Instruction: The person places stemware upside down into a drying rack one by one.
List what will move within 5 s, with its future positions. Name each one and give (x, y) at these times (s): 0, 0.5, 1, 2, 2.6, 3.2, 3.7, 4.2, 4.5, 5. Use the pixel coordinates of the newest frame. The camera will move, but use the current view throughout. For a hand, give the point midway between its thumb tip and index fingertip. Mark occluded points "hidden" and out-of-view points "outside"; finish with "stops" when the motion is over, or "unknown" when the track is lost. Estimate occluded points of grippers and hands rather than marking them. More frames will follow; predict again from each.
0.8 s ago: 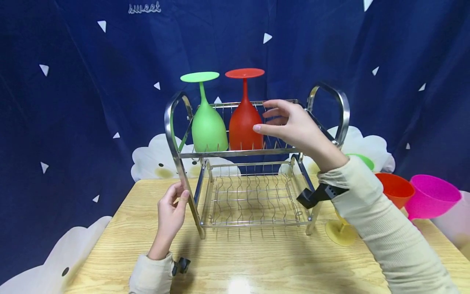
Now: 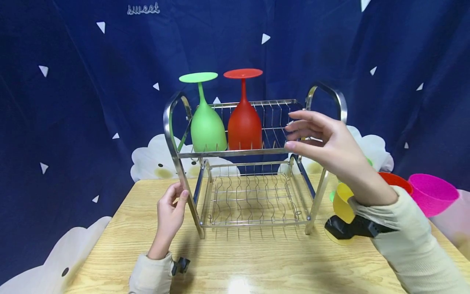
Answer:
yellow plastic goblet: (347, 208) (347, 208) (347, 208) (347, 208) (347, 208) (352, 208) (355, 210) (358, 211) (354, 212) (340, 214)
right hand: (289, 130) (318, 154) (348, 170) (374, 201) (366, 206) (359, 207) (363, 209) (365, 207) (363, 209) (350, 210)

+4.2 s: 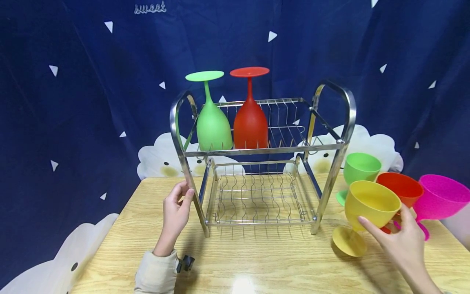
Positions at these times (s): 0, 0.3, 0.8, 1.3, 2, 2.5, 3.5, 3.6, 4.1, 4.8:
yellow plastic goblet: (367, 212) (364, 213) (348, 215) (323, 211) (295, 210) (280, 214) (270, 223) (269, 222) (265, 220) (252, 202)
left hand: (195, 186) (195, 187) (195, 186) (195, 186) (206, 198) (245, 202) (270, 219) (267, 217) (250, 209) (221, 193)
right hand: (374, 208) (371, 210) (357, 211) (331, 207) (302, 204) (285, 210) (269, 223) (271, 223) (299, 209) (311, 208)

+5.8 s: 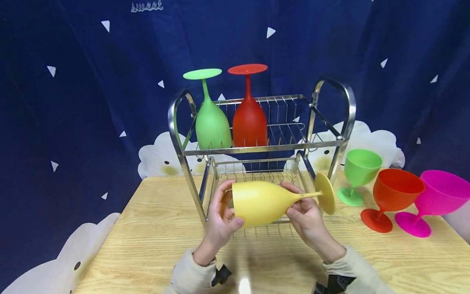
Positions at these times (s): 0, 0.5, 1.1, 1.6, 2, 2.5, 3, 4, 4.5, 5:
yellow plastic goblet: (270, 202) (273, 201) (276, 203) (287, 204) (298, 202) (315, 188) (333, 159) (322, 89) (297, 92) (289, 113)
left hand: (240, 197) (245, 197) (240, 200) (218, 197) (198, 193) (196, 186) stops
right hand: (286, 196) (286, 198) (289, 199) (299, 200) (311, 196) (327, 180) (345, 152) (327, 81) (300, 88) (289, 104)

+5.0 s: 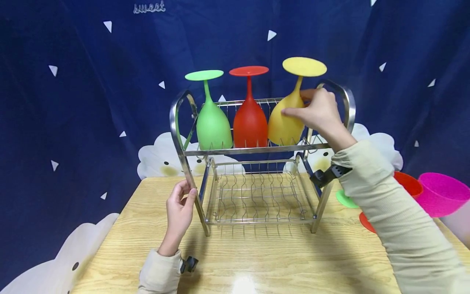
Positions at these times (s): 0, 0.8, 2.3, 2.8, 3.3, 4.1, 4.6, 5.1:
orange-red plastic goblet: (406, 186) (406, 186) (406, 186) (406, 186) (406, 186) (391, 198) stops
right hand: (290, 106) (293, 102) (370, 156) (387, 178) (396, 192) (401, 198) (395, 198) (394, 198)

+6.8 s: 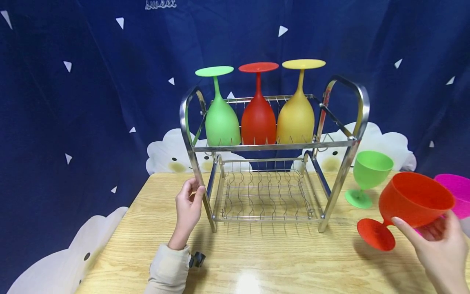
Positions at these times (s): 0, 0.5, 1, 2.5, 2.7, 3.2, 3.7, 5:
orange-red plastic goblet: (408, 206) (389, 209) (357, 212) (282, 226) (279, 227) (275, 230) (276, 231) (268, 203)
left hand: (206, 183) (205, 184) (205, 183) (264, 205) (271, 211) (278, 223) (276, 225) (242, 194)
right hand: (411, 213) (393, 214) (362, 217) (290, 224) (284, 225) (279, 228) (281, 228) (316, 210)

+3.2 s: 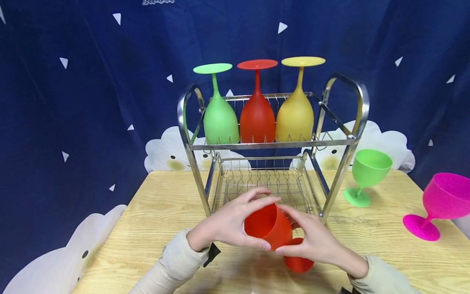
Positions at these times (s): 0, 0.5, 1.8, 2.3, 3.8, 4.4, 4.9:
orange-red plastic goblet: (273, 229) (274, 230) (266, 202) (278, 205) (285, 203) (289, 205) (292, 204)
left hand: (276, 222) (274, 224) (240, 193) (250, 197) (246, 194) (222, 193) (200, 190)
right hand: (277, 227) (280, 227) (314, 209) (297, 201) (292, 199) (296, 202) (296, 201)

